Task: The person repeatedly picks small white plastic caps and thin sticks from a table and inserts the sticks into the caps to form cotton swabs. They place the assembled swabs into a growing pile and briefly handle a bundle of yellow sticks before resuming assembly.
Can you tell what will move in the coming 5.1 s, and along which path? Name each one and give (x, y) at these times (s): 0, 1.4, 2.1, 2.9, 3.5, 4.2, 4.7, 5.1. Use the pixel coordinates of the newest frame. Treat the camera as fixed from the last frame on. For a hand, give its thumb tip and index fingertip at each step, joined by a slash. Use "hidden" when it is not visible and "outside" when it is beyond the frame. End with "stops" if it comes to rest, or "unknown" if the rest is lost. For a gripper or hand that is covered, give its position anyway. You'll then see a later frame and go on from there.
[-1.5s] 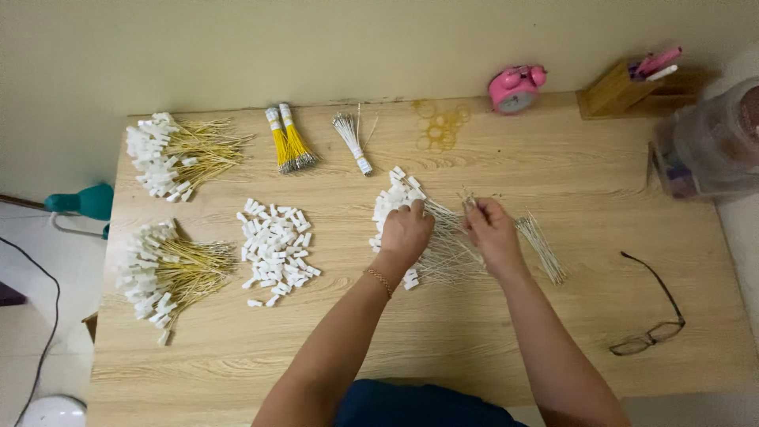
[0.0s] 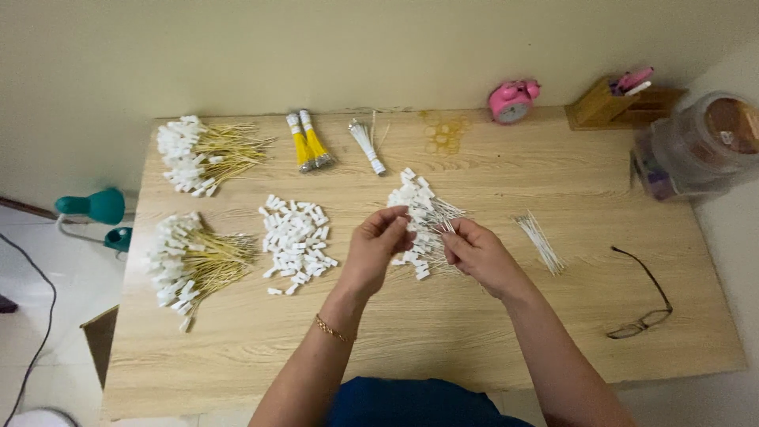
small bunch of thin white sticks: (448, 224) (466, 233) (471, 240) (451, 238) (463, 232) (474, 225) (464, 227) (461, 230)
left hand: (402, 220)/(407, 211) (415, 230)/(422, 215) (422, 230)/(428, 214) (416, 236)/(420, 226) (404, 228)/(403, 222) (337, 260)/(341, 251) (363, 240)/(359, 235) (409, 234)/(419, 223)
right hand: (447, 236)/(442, 242) (453, 241)/(456, 229) (454, 249)/(464, 241) (440, 244)/(444, 242) (458, 221)/(447, 228) (465, 229)/(464, 229) (447, 233)/(442, 232) (443, 235)/(442, 231)

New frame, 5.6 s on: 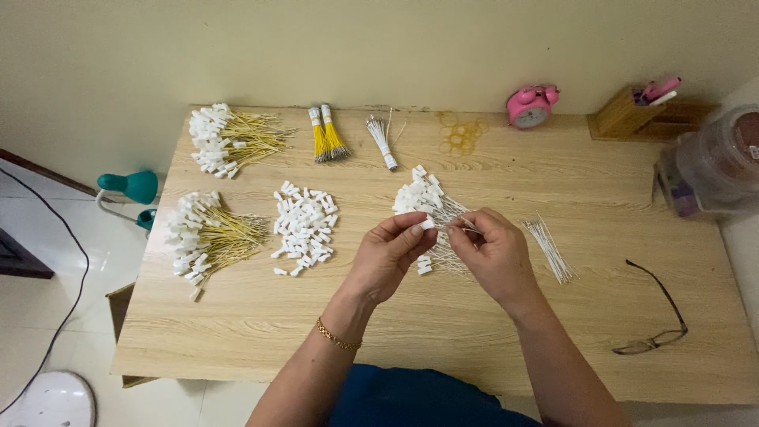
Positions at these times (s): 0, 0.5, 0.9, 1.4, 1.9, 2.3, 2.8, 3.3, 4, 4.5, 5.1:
small bunch of thin white sticks: (468, 227) (468, 229) (463, 231) (455, 229) (454, 225) (446, 229) (490, 216) (458, 225) (464, 228) (462, 234) (451, 234)
left hand: (415, 228)/(424, 218) (411, 225)/(423, 217) (409, 225)/(423, 215) (412, 226)/(420, 219) (411, 224)/(419, 217) (415, 226)/(419, 223) (374, 234)/(364, 220) (359, 225)/(355, 219) (413, 222)/(422, 223) stops
right hand: (451, 231)/(454, 228) (450, 237)/(452, 233) (445, 239)/(451, 235) (442, 235)/(446, 230) (438, 231)/(441, 230) (433, 230)/(437, 229) (484, 217)/(484, 214) (447, 231)/(444, 233) (449, 233)/(448, 230) (446, 236)/(446, 233) (438, 236)/(440, 236)

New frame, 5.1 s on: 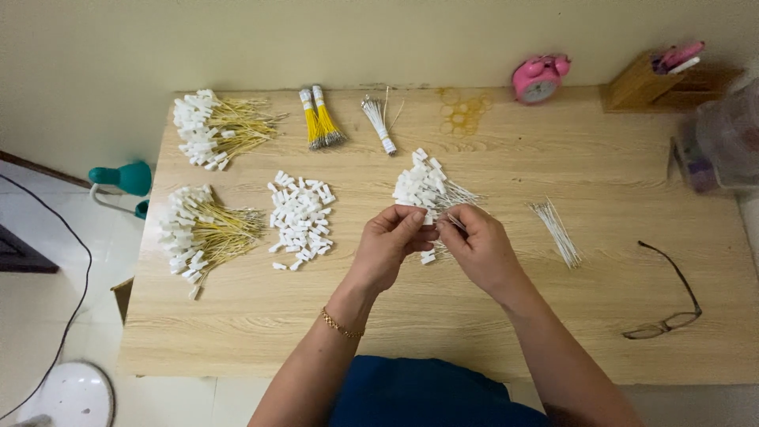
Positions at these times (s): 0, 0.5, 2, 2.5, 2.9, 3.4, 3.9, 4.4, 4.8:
small bunch of thin white sticks: (454, 222) (438, 217) (468, 223) (471, 233) (462, 236) (438, 229) (440, 223) (441, 218) (460, 225)
small white plastic cap: hidden hidden (414, 223) (427, 231) (434, 232) (416, 225) hidden hidden hidden
small white plastic cap: (279, 266) (279, 266) (279, 266) (279, 266) (279, 266) (279, 266) (327, 247) (366, 232) (419, 224)
left hand: (416, 213)/(423, 214) (324, 230)/(317, 221) (406, 231)/(408, 222) (418, 233)/(427, 222) (419, 232)/(428, 225) (402, 225)/(409, 221) (317, 260)/(291, 256) (372, 236)/(372, 228) (409, 217)/(411, 207)
right hand: (440, 224)/(443, 223) (433, 218)/(437, 215) (447, 229)/(445, 223) (456, 241)/(455, 234) (451, 244)/(450, 234) (426, 232)/(431, 231) (431, 218)/(435, 216) (432, 223)/(433, 224) (448, 232)/(449, 227)

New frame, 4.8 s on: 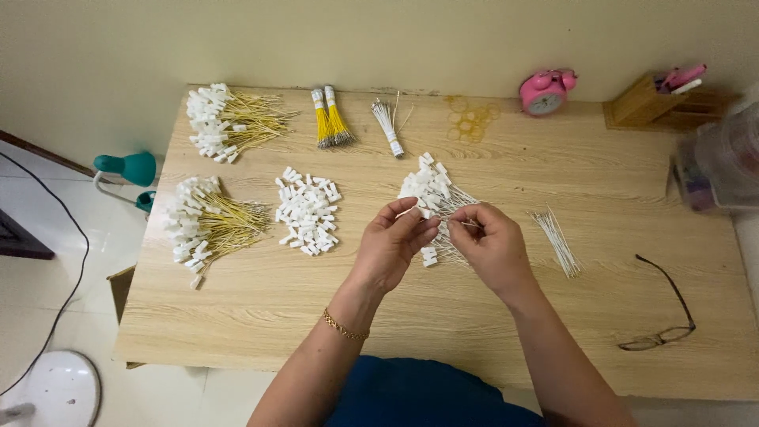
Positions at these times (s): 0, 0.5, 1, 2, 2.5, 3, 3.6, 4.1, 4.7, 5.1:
larger bunch of thin white sticks: (557, 243) (557, 243) (557, 243) (557, 243) (557, 243) (557, 243) (557, 243) (557, 243) (547, 218) (547, 218)
small white plastic cap: hidden hidden hidden hidden hidden (424, 219) (436, 225) (442, 216) hidden hidden
left hand: (414, 211)/(415, 201) (416, 215)/(421, 208) (417, 216)/(419, 210) (284, 243)/(279, 231) (288, 226)/(287, 221) (413, 221)/(418, 213) (423, 224)/(430, 216) (430, 217)/(435, 212) (426, 213)/(418, 202) (413, 225)/(408, 214)
right hand: (451, 226)/(452, 222) (447, 230)/(452, 224) (449, 228)/(450, 223) (442, 216)/(440, 211) (442, 215)/(442, 209) (447, 231)/(452, 226) (450, 234)/(454, 229) (453, 221)/(456, 222) (537, 221)/(549, 221) (545, 227)/(556, 229)

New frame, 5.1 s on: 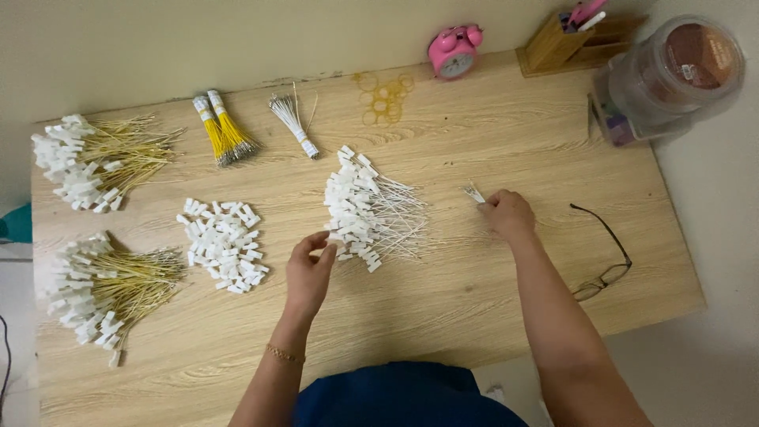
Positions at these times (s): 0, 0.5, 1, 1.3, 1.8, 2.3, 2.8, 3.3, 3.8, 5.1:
larger bunch of thin white sticks: (479, 198) (506, 184) (424, 242) (372, 278) (389, 259) (387, 248) (388, 263) (388, 264) (381, 279) (441, 200)
left hand: (335, 247)/(329, 234) (316, 268)/(313, 255) (315, 239)/(334, 212) (341, 255)/(364, 238) (264, 292)/(262, 278) (282, 263)/(280, 256) (344, 276)/(351, 269) (337, 276)/(350, 261) (338, 279)/(344, 272) (318, 244)/(315, 233)
right hand: (479, 207)/(491, 207) (509, 193)/(512, 183) (426, 250)/(424, 249) (372, 292)/(370, 286) (388, 270)/(386, 282) (379, 260)/(379, 256) (369, 276)/(375, 272) (370, 278)/(376, 276) (364, 293)/(370, 282) (438, 205)/(437, 207)

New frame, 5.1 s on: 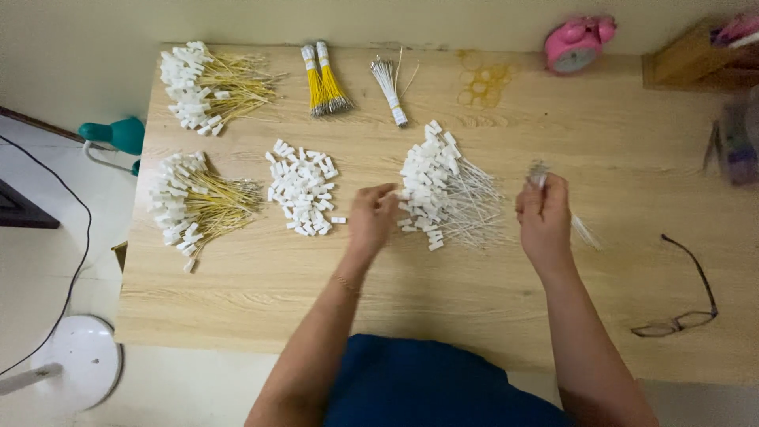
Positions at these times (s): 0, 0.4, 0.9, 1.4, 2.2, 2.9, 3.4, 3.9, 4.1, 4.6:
larger bunch of thin white sticks: (538, 178) (478, 219) (471, 219) (484, 226) (485, 228) (476, 225) (458, 208) (527, 177) (491, 195) (480, 215)
small white plastic cap: (338, 219) (357, 220) (386, 221) (427, 222) (437, 230) (440, 229) (437, 210) hidden hidden hidden
left hand: (397, 198)/(395, 187) (348, 232)/(346, 212) (387, 212)/(389, 207) (413, 212)/(428, 199) (434, 233)/(441, 216) (431, 229)/(437, 218) (432, 212)/(435, 204) (369, 207)/(361, 191) (331, 213)/(323, 203) (358, 233)/(361, 225)
right hand: (536, 182)/(533, 184) (461, 225)/(463, 222) (453, 230)/(454, 225) (459, 235)/(465, 232) (467, 238)/(475, 242) (458, 235)/(470, 241) (451, 217)/(459, 220) (519, 187)/(521, 184) (491, 204)/(492, 203) (471, 224)/(472, 218)

